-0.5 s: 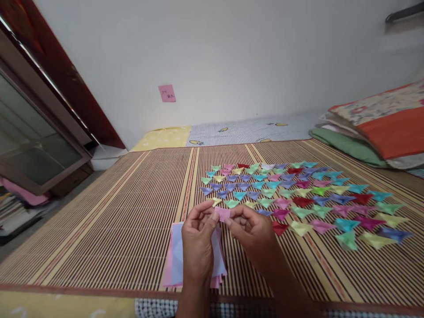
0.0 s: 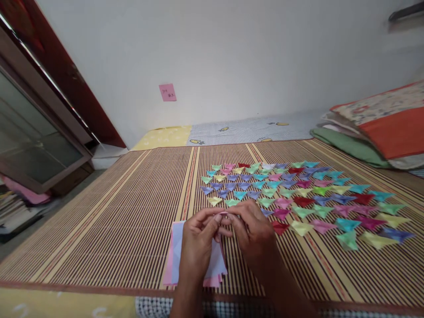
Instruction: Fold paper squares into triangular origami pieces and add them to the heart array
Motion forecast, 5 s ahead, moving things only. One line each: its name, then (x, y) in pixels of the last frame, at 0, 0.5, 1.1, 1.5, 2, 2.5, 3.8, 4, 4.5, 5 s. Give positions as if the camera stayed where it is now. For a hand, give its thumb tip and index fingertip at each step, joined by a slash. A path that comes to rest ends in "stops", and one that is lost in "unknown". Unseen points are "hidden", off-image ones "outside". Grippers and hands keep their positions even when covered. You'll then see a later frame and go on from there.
pink origami piece: (223, 215) (221, 209) (222, 209) (221, 210) (221, 210) (222, 212) (248, 279) outside hidden hidden
left hand: (224, 214)/(226, 211) (220, 211)/(222, 211) (221, 213)/(220, 213) (221, 214)/(220, 212) (221, 213)/(219, 212) (224, 211)/(215, 207) (255, 284)/(248, 291) outside unknown
right hand: (234, 213)/(224, 216) (226, 213)/(224, 214) (227, 213)/(227, 218) (227, 214)/(226, 217) (226, 213)/(228, 217) (227, 213)/(230, 215) (250, 282)/(252, 299) outside unknown

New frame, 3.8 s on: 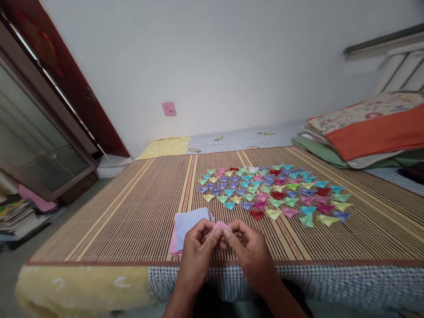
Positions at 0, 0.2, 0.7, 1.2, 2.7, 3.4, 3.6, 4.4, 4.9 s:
pink origami piece: (222, 228) (230, 260) outside outside outside outside outside outside outside
left hand: (224, 227)/(223, 236) (233, 260)/(233, 273) outside outside outside outside outside outside outside
right hand: (222, 227)/(225, 239) (230, 261)/(233, 276) outside outside outside outside outside outside outside

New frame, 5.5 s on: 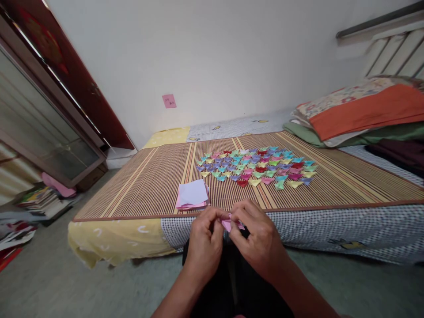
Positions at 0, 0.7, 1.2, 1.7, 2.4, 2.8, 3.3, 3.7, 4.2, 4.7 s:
left hand: (221, 218)/(232, 224) (229, 219)/(233, 226) (227, 219)/(232, 224) (225, 218)/(232, 221) (228, 218)/(234, 224) (228, 218)/(234, 220) (227, 216)/(228, 221) (231, 217)/(229, 222) (225, 218)/(226, 209) (236, 220)/(233, 214)
right hand: (236, 217)/(232, 227) (236, 218)/(232, 224) (235, 218)/(233, 221) (237, 216)/(238, 221) (235, 217)/(236, 224) (237, 214)/(238, 218) (240, 220)/(234, 225) (236, 222)/(230, 228) (241, 223)/(233, 228) (237, 223)/(237, 226)

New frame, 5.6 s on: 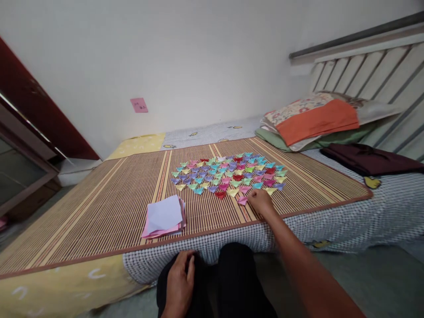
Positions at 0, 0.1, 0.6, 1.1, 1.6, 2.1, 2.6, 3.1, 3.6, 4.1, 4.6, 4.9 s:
yellow origami piece: (271, 191) (271, 191) (271, 191) (271, 191) (269, 190) (270, 189) (270, 189) (270, 191) (262, 201) (234, 210) stops
right hand: (245, 193)/(247, 189) (244, 192)/(247, 189) (243, 193)/(245, 189) (267, 192)/(269, 188) (268, 190)/(271, 186) (254, 196)/(255, 191) (261, 194)/(264, 189) (275, 185)/(278, 182) (267, 195)/(270, 191) (245, 196)/(248, 193) stops

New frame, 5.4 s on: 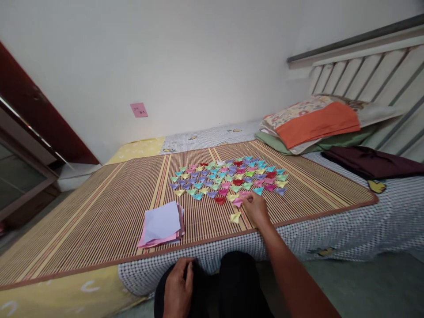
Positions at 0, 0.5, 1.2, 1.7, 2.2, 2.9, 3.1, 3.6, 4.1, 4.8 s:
pink origami piece: (238, 202) (270, 193) (271, 195) (271, 196) (271, 196) (271, 196) (271, 196) (271, 196) (244, 206) (244, 204)
yellow origami piece: (235, 217) (235, 217) (235, 217) (235, 217) (234, 217) (263, 209) (278, 205) stops
right hand: (240, 197)/(242, 193) (272, 191)/(276, 188) (274, 189)/(276, 185) (279, 187)/(282, 183) (237, 210)/(238, 207) (266, 203)/(267, 199) (281, 200)/(283, 196) (275, 189)/(277, 185) (247, 199)/(249, 195) (287, 198)/(289, 197)

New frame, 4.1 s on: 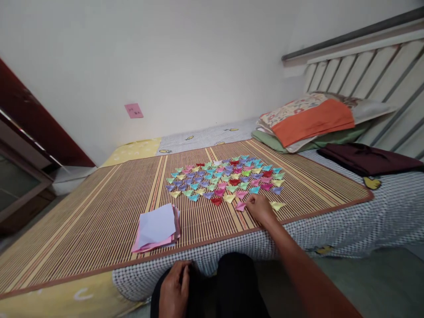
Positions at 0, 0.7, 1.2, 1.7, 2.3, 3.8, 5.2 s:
yellow origami piece: (278, 206) (278, 206) (271, 198) (267, 195) (269, 198) stops
lavender paper square: (156, 225) (156, 225) (156, 225) (156, 225) (156, 225) outside outside
left hand: (187, 267)/(192, 266) (187, 267)/(192, 265) (188, 267)/(192, 265) (187, 266)/(192, 264) (188, 268)/(194, 268) outside/(187, 299) outside
right hand: (244, 199)/(245, 195) (283, 198)/(286, 197) (273, 192)/(276, 188) (271, 188)/(273, 186) (181, 228)/(183, 228) (210, 312)/(208, 300) outside

